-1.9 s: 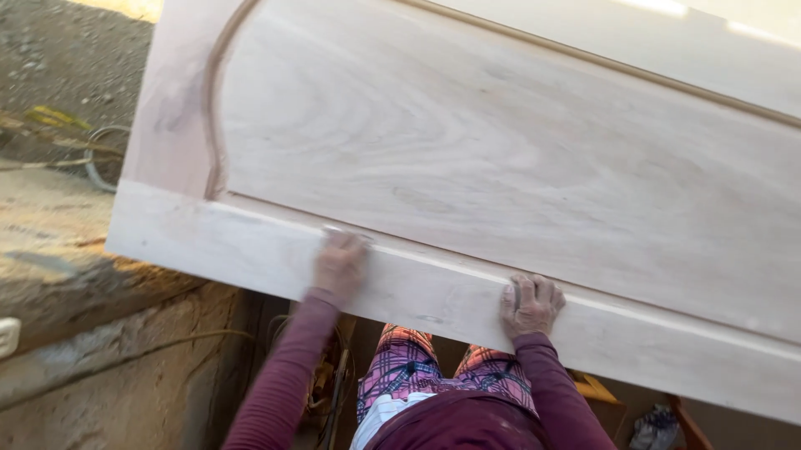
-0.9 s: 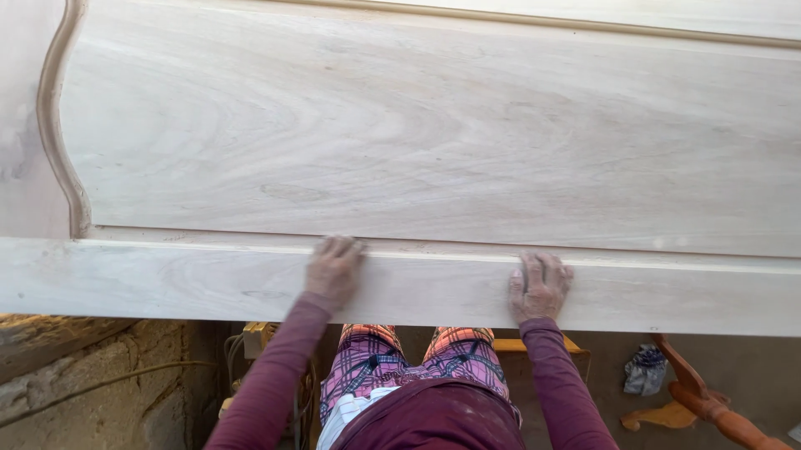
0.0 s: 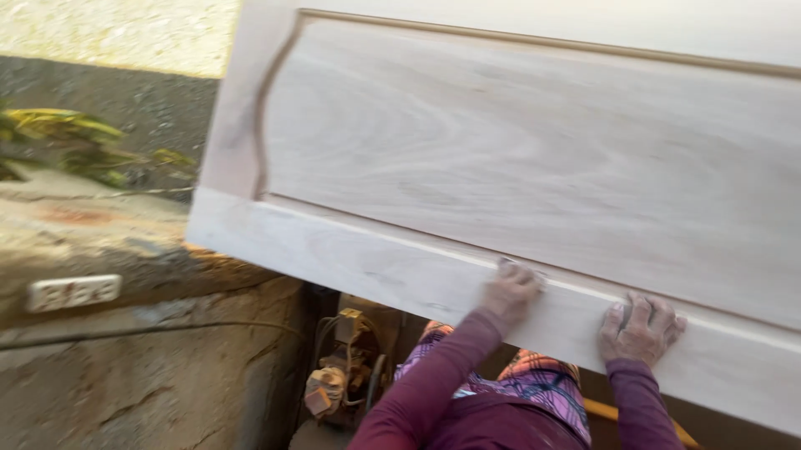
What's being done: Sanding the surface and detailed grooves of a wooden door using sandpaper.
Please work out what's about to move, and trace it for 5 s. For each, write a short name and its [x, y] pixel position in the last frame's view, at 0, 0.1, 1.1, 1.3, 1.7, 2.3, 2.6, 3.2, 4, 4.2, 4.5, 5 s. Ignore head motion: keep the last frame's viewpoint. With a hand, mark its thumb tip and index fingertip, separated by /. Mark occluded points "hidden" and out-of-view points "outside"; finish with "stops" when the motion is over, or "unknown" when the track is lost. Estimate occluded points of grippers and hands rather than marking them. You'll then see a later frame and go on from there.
folded maroon sandpaper: [519, 270] [511, 266] [277, 216] [283, 215] [291, 212] [295, 212] [293, 208] [285, 207] [319, 219] [350, 222] [365, 226] [407, 186]
left hand: [530, 290]/[534, 283] [510, 281]/[516, 273] [291, 213]/[279, 206] [295, 214]/[283, 205] [303, 213]/[287, 202] [307, 214]/[291, 202] [306, 210]/[290, 199] [297, 208]/[282, 199] [317, 224]/[321, 225] [328, 225]/[341, 218] [352, 217]/[365, 211] [288, 236]/[281, 235]
right hand: [617, 307]/[631, 298] [598, 304]/[612, 293] [376, 216]/[377, 168] [325, 203]/[329, 157] [293, 192]/[292, 152] [295, 149]/[284, 106] [308, 77]/[306, 35] [334, 96]/[341, 61] [332, 194]/[332, 173] [360, 213]/[359, 211] [347, 206]/[343, 205] [394, 199]/[393, 166]

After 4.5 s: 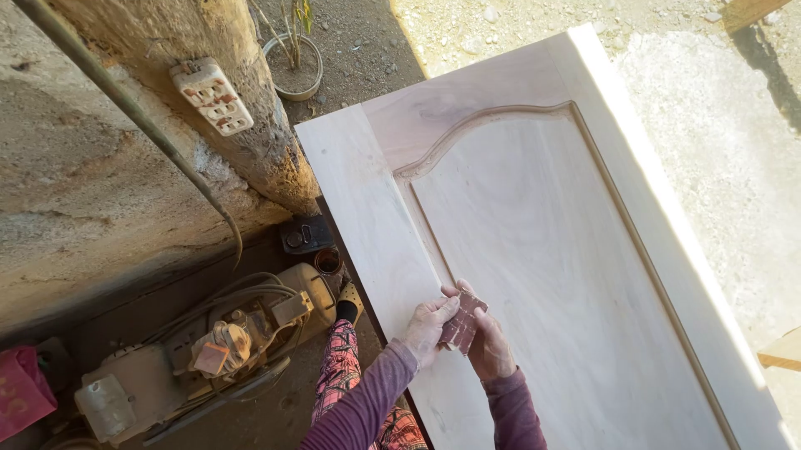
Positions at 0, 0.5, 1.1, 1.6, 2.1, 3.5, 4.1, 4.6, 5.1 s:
folded maroon sandpaper: [461, 321] [505, 323] [482, 328] [475, 321] [470, 319] [430, 199] [428, 194] [434, 212] [442, 231]
left hand: [455, 298]/[467, 306] [378, 225]/[374, 217] [383, 196]/[371, 176] [384, 190]/[372, 171] [382, 188]/[372, 168] [388, 188]/[370, 164] [375, 178]/[353, 155] stops
right hand: [481, 307]/[460, 283] [487, 318]/[509, 294] [467, 331]/[488, 325] [469, 326]/[472, 317] [467, 314]/[472, 317] [427, 196]/[431, 205] [427, 191]/[431, 198] [430, 209]/[434, 218] [438, 220]/[440, 230]

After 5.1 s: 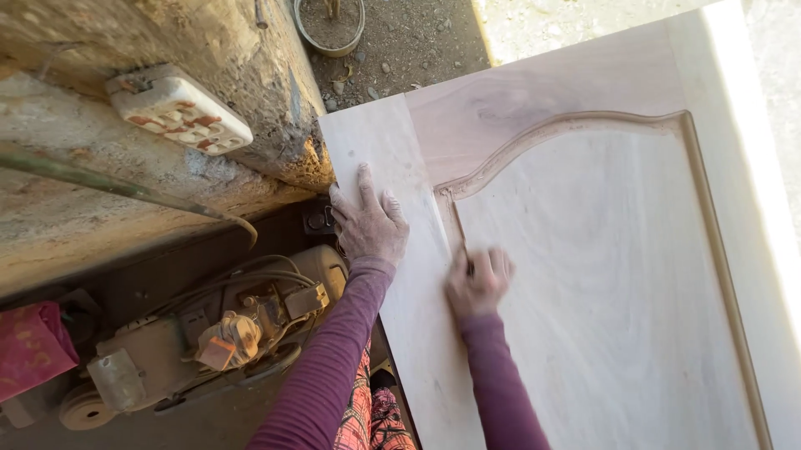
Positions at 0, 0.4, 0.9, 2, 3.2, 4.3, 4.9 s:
folded maroon sandpaper: [468, 262] [480, 300] [476, 283] [482, 293] [483, 303] [482, 297] [476, 279]
right hand: [464, 248]/[466, 262] [471, 279]/[474, 296] [470, 267]/[473, 283] [476, 275]/[478, 293] [478, 283]/[480, 300] [475, 277]/[478, 292] [471, 264]/[474, 277]

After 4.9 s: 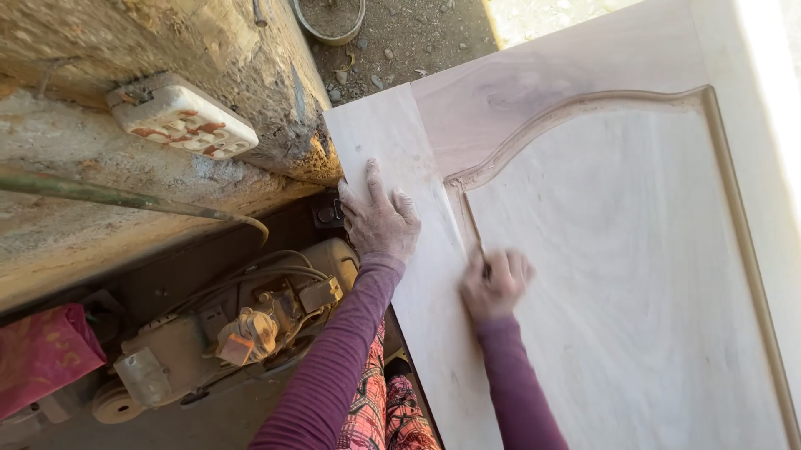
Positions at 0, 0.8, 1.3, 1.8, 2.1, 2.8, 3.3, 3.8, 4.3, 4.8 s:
folded maroon sandpaper: [484, 265] [473, 240] [464, 222] [461, 215] [487, 279] [464, 205] [477, 255] [495, 314] [504, 358] [500, 357]
right hand: [479, 250]/[482, 264] [470, 235]/[476, 248] [463, 222]/[470, 237] [458, 209]/[465, 222] [481, 265]/[484, 280] [467, 213]/[471, 224] [473, 247]/[478, 264] [488, 302]/[492, 315] [498, 338]/[501, 353] [495, 336]/[497, 350]

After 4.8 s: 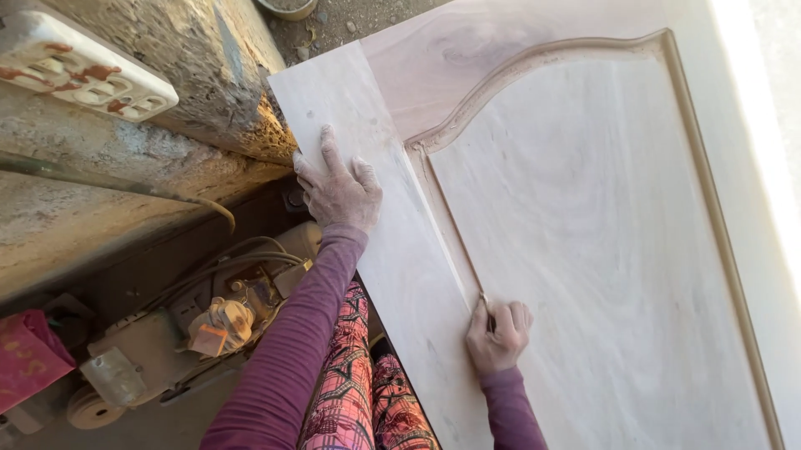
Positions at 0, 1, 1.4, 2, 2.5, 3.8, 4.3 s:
folded maroon sandpaper: [488, 315] [463, 235] [435, 173] [448, 219] [442, 206] [442, 216] [447, 219]
right hand: [482, 294]/[485, 308] [452, 221]/[458, 234] [430, 177]/[439, 190] [441, 211]/[441, 211] [435, 204]/[438, 206] [435, 211]/[437, 213] [440, 215]/[443, 218]

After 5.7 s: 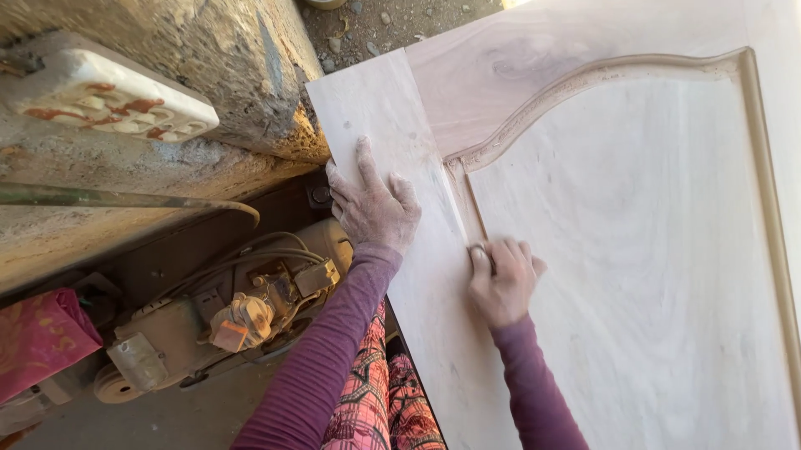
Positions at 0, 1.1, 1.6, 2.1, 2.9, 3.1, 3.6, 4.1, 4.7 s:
folded maroon sandpaper: [483, 252] [473, 225] [486, 268] [491, 285] [455, 192] [488, 282] [480, 256] [476, 251] [486, 282]
right hand: [478, 247]/[477, 249] [467, 223]/[468, 228] [482, 263]/[480, 264] [486, 278]/[484, 281] [456, 199]/[456, 202] [481, 269]/[480, 269] [475, 249]/[475, 249] [473, 248]/[472, 248] [482, 272]/[480, 272]

